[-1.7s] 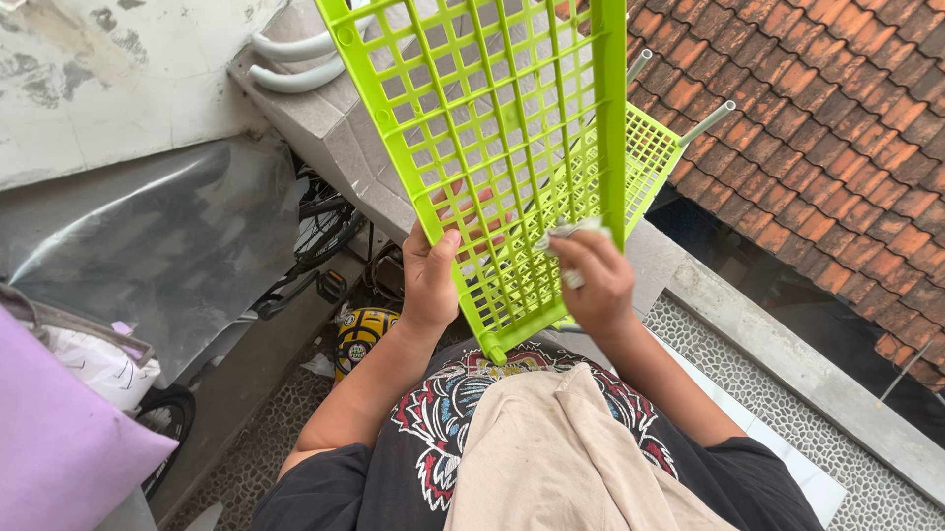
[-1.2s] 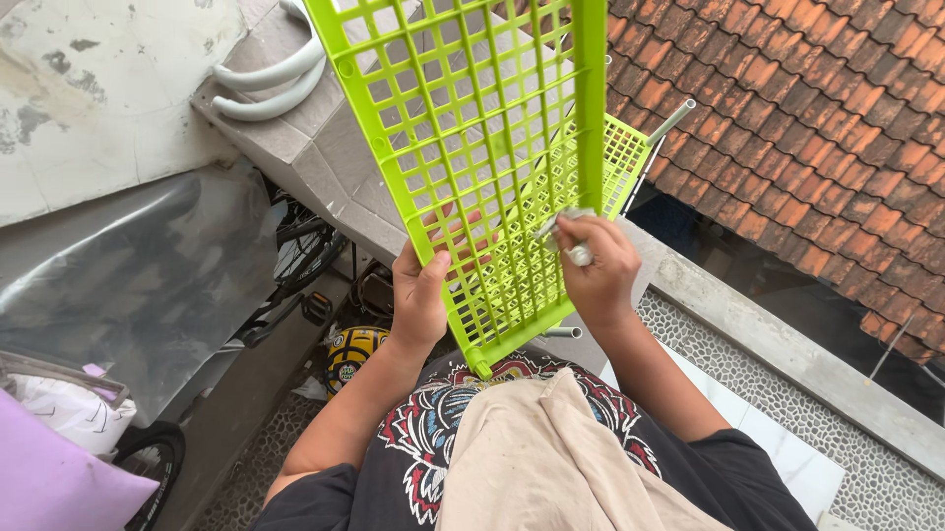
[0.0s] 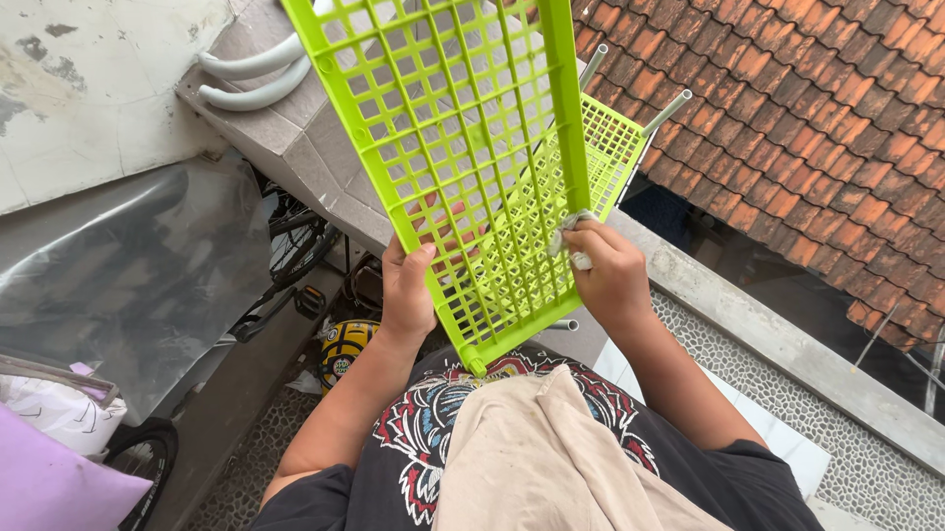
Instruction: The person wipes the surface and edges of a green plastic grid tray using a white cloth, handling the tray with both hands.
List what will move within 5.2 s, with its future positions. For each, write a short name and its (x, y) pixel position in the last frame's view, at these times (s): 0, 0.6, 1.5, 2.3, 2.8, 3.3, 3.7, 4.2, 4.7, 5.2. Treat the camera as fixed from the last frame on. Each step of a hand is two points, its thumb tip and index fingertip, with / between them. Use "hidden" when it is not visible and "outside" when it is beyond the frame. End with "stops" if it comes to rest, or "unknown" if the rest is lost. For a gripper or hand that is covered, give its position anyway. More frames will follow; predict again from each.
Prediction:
green plastic grid tray: (458, 150) (456, 145) (468, 133) (447, 127) (460, 123) (446, 121) (428, 124) (447, 111) (465, 112) (457, 107)
crumpled white wipe: (573, 237) (544, 251) (471, 262) (464, 294) (474, 292) (480, 263) (484, 279) (494, 266) (487, 275) (503, 242)
left hand: (429, 248)/(433, 200) (426, 247)/(426, 194) (422, 223)/(427, 177) (412, 208)/(414, 167) (414, 194)/(420, 162) (416, 201)/(422, 166) (410, 205)/(414, 176) (466, 232)/(457, 192) (446, 223)/(448, 182) (443, 233)/(443, 184)
right hand: (575, 250)/(569, 235) (538, 267)/(533, 254) (471, 285)/(459, 276) (473, 297)/(458, 283) (482, 287)/(473, 275) (482, 263)/(489, 247) (487, 295)/(496, 271) (489, 267)/(497, 246) (491, 277)/(497, 267) (513, 247)/(525, 241)

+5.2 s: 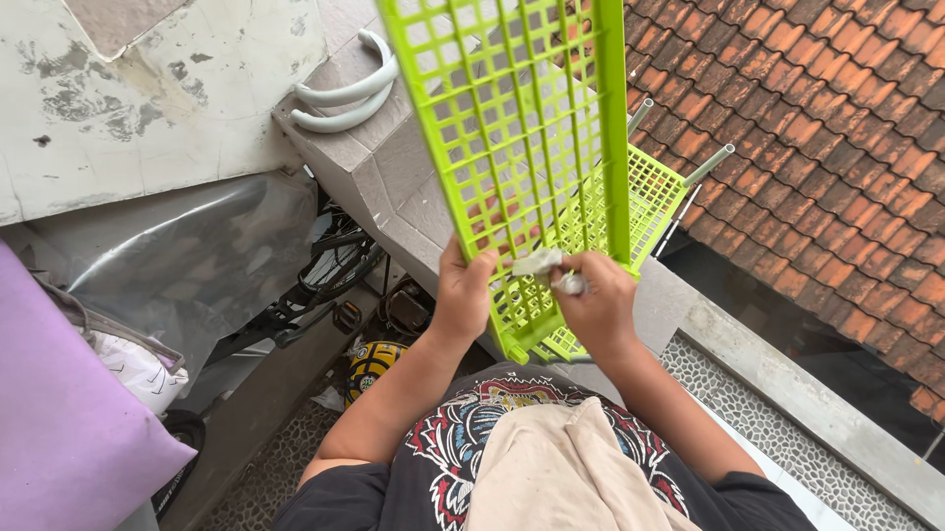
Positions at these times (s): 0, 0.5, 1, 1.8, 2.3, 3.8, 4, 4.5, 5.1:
green plastic grid tray: (517, 140) (493, 136) (495, 146) (507, 155) (491, 159) (530, 156) (532, 152) (526, 149) (518, 143)
crumpled white wipe: (545, 267) (543, 281) (549, 277) (575, 253) (566, 277) (571, 300) (583, 294) (542, 319) (565, 304)
left hand: (492, 252)/(497, 208) (475, 247)/(477, 197) (479, 262)/(483, 214) (480, 263)/(487, 216) (470, 267)/(476, 221) (484, 247)/(491, 193) (488, 246)/(493, 191) (486, 238)/(486, 183) (486, 245)/(487, 192)
right hand: (555, 272)/(566, 268) (549, 287)/(561, 280) (559, 278)/(569, 270) (584, 259)/(591, 250) (581, 285)/(580, 275) (575, 321)/(579, 301) (591, 309)/(586, 294) (545, 325)/(540, 313) (579, 311)/(560, 297)

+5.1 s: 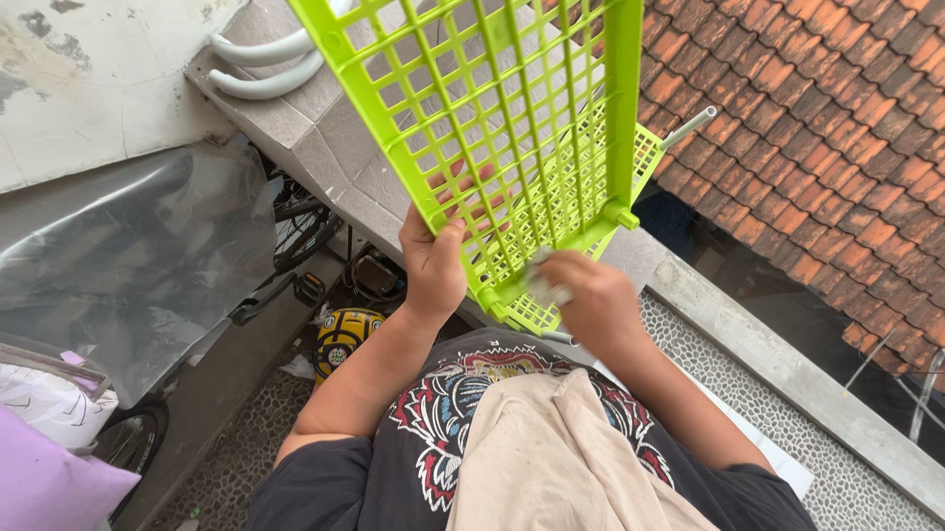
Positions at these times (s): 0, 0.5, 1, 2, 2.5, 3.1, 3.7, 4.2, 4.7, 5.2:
green plastic grid tray: (490, 103) (472, 106) (447, 122) (479, 128) (483, 128) (514, 131) (497, 127) (483, 132) (370, 153) (328, 185)
crumpled white wipe: (545, 279) (527, 281) (595, 241) (541, 260) (515, 278) (499, 312) (559, 270) (584, 254) (577, 217) (520, 198)
left hand: (458, 221)/(457, 161) (444, 216)/(440, 162) (424, 226)/(421, 168) (435, 225)/(433, 161) (441, 220)/(440, 163) (454, 218)/(462, 163) (443, 216)/(444, 161) (441, 232)/(445, 184) (366, 259)/(358, 213) (337, 282)/(326, 238)
right hand: (560, 286)/(539, 273) (547, 298)/(521, 284) (606, 252)/(598, 239) (540, 275)/(531, 264) (518, 300)/(508, 290) (532, 314)/(501, 304) (574, 272)/(566, 266) (584, 262)/(582, 251) (579, 219)/(578, 202) (501, 193)/(498, 192)

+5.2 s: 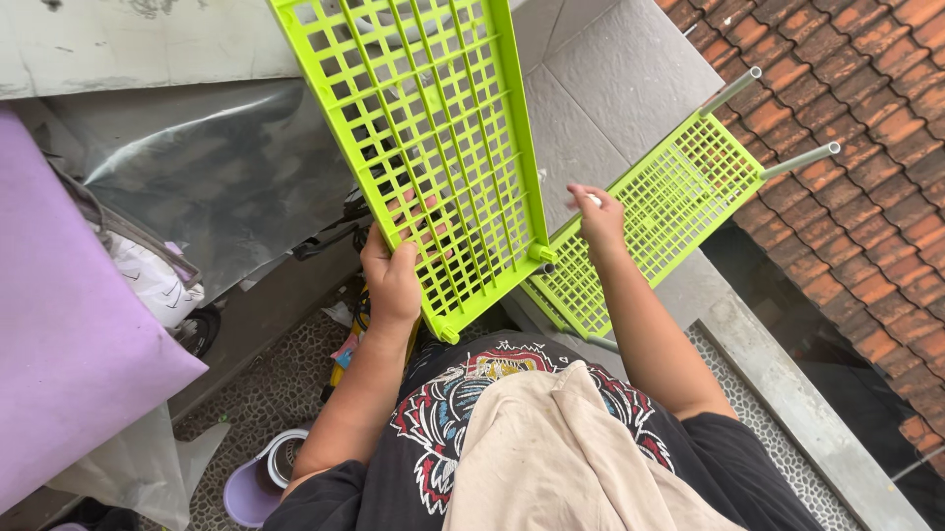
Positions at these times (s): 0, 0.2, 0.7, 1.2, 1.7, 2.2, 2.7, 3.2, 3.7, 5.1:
green plastic grid tray: (425, 145) (434, 144) (524, 121) (582, 110) (566, 103) (542, 116) (502, 130) (467, 174) (447, 264) (418, 286)
crumpled white wipe: (592, 201) (594, 202) (532, 209) (523, 219) (514, 230) (496, 250) (506, 243) (475, 308) (503, 378) hidden
left hand: (410, 240)/(411, 196) (416, 240)/(416, 195) (478, 239)/(487, 207) (502, 252)/(515, 209) (494, 247)/(506, 200) (483, 229)/(495, 194) (454, 237)/(462, 199) (433, 272)/(433, 238) (443, 350)/(434, 317) (307, 360)/(307, 355)
right hand: (575, 191)/(571, 190) (593, 207)/(582, 174) (538, 217)/(546, 204) (514, 256)/(494, 240) (528, 246)/(517, 235) (507, 287)/(482, 275) (518, 259)/(503, 257) (487, 322)/(473, 325) (515, 384)/(505, 384) (445, 378)/(441, 363)

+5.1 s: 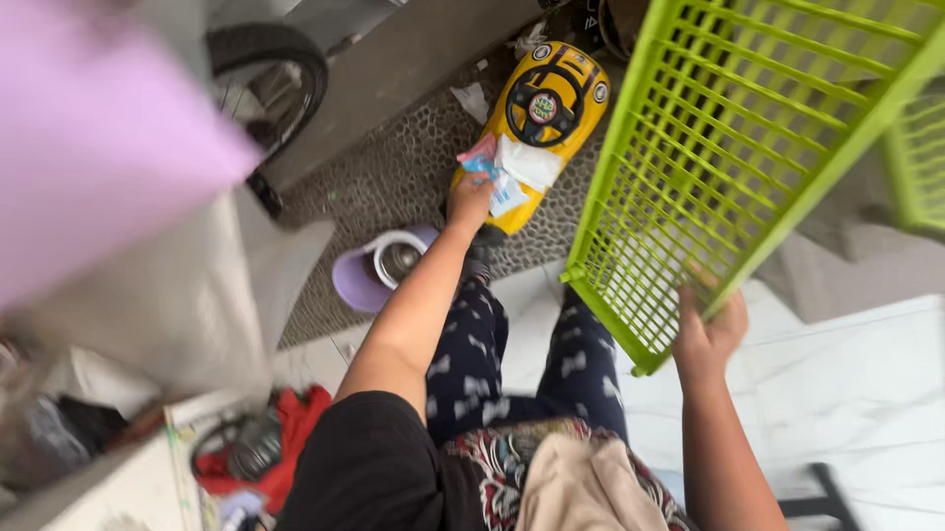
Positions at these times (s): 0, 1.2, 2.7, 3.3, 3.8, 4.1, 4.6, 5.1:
green plastic grid tray: (731, 162) (723, 181) (776, 154) (814, 196) (871, 149) (899, 134) outside outside
folded white wipe: (471, 100) (471, 100) (547, 171) (558, 150) (584, 108) (591, 96) (612, 139) (676, 155)
left hand: (492, 176)/(490, 171) (495, 63)/(494, 55) (507, 155)/(516, 122) (444, 158)/(477, 131) (477, 161)/(510, 101) (478, 146)/(509, 80) (584, 180)/(626, 133) (733, 195)/(782, 152)
right hand: (684, 287)/(691, 269) (771, 248)/(777, 243) (692, 323)/(703, 300) (702, 365)/(716, 341) (729, 341)/(746, 315) (749, 321)/(769, 295) (853, 341)/(863, 318) outside

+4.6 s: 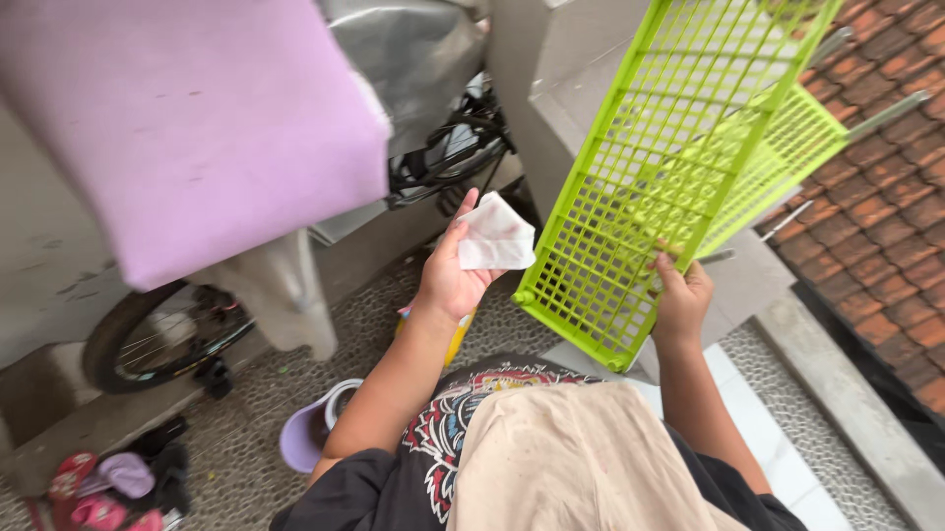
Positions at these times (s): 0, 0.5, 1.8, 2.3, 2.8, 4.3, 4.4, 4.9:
green plastic grid tray: (672, 170) (745, 163) (713, 147) (699, 100) stops
folded white wipe: (495, 236) (575, 218) (660, 123) (664, 127) (651, 95) (577, 74) (578, 76) (574, 88)
left hand: (461, 223)/(473, 192) (547, 203)/(559, 175) (643, 101)/(659, 84) (646, 105)/(662, 88) (626, 86)/(639, 61) (545, 74)/(563, 48) stops
right hand: (663, 257)/(660, 244) (747, 227)/(738, 218) (719, 195)/(711, 197) (756, 143)/(763, 118) (649, 157)/(637, 123) (605, 86)/(603, 74) (598, 93)/(598, 85) (605, 78)/(599, 70)

